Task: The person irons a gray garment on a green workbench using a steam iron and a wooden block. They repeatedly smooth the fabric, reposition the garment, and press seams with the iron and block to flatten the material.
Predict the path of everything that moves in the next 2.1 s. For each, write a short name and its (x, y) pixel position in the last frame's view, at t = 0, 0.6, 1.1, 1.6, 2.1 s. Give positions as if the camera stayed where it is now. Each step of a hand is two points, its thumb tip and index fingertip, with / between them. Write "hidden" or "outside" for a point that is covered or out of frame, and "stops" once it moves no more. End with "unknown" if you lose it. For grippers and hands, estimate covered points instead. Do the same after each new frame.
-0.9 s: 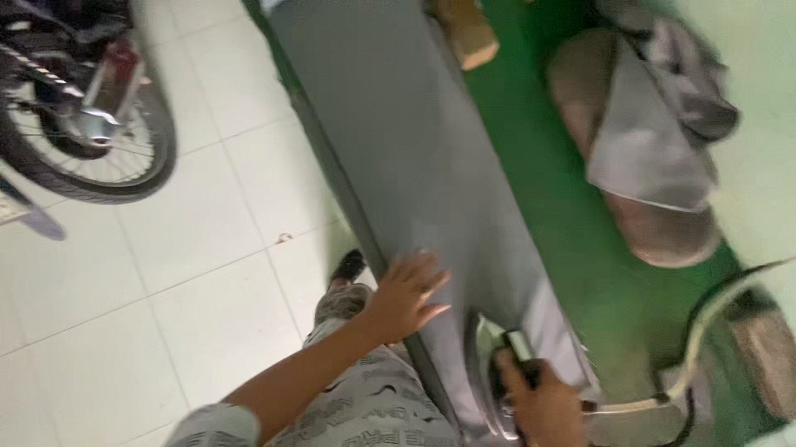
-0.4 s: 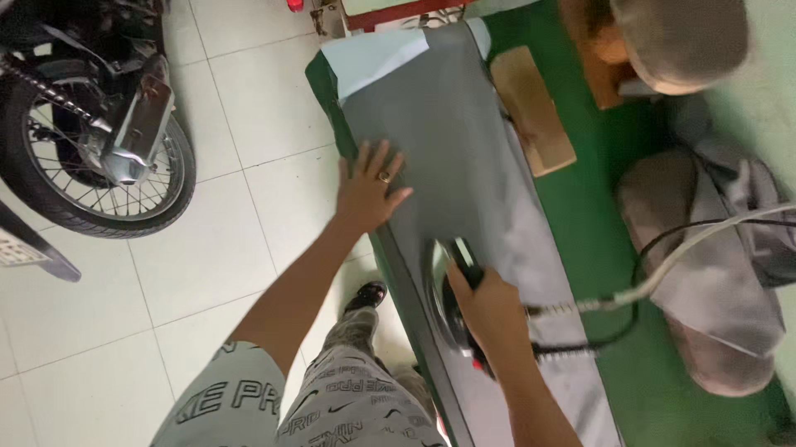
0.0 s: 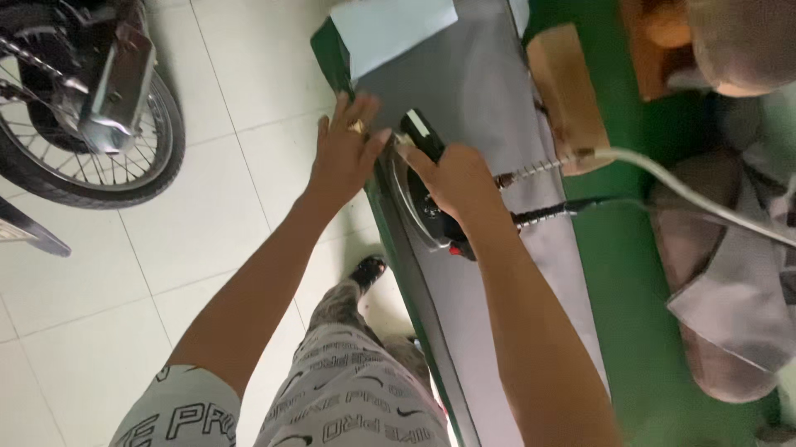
black and silver steam iron: (429, 186) outside (577, 424) (535, 233) (554, 362)
left hand: (388, 135)/(379, 106) (509, 283)/(522, 241) (524, 310)/(542, 277) (466, 180)/(460, 149) (507, 280)/(520, 251)
right hand: (402, 150)/(436, 182) outside (577, 390)/(583, 413) (529, 192)/(521, 229) (559, 328)/(552, 354)

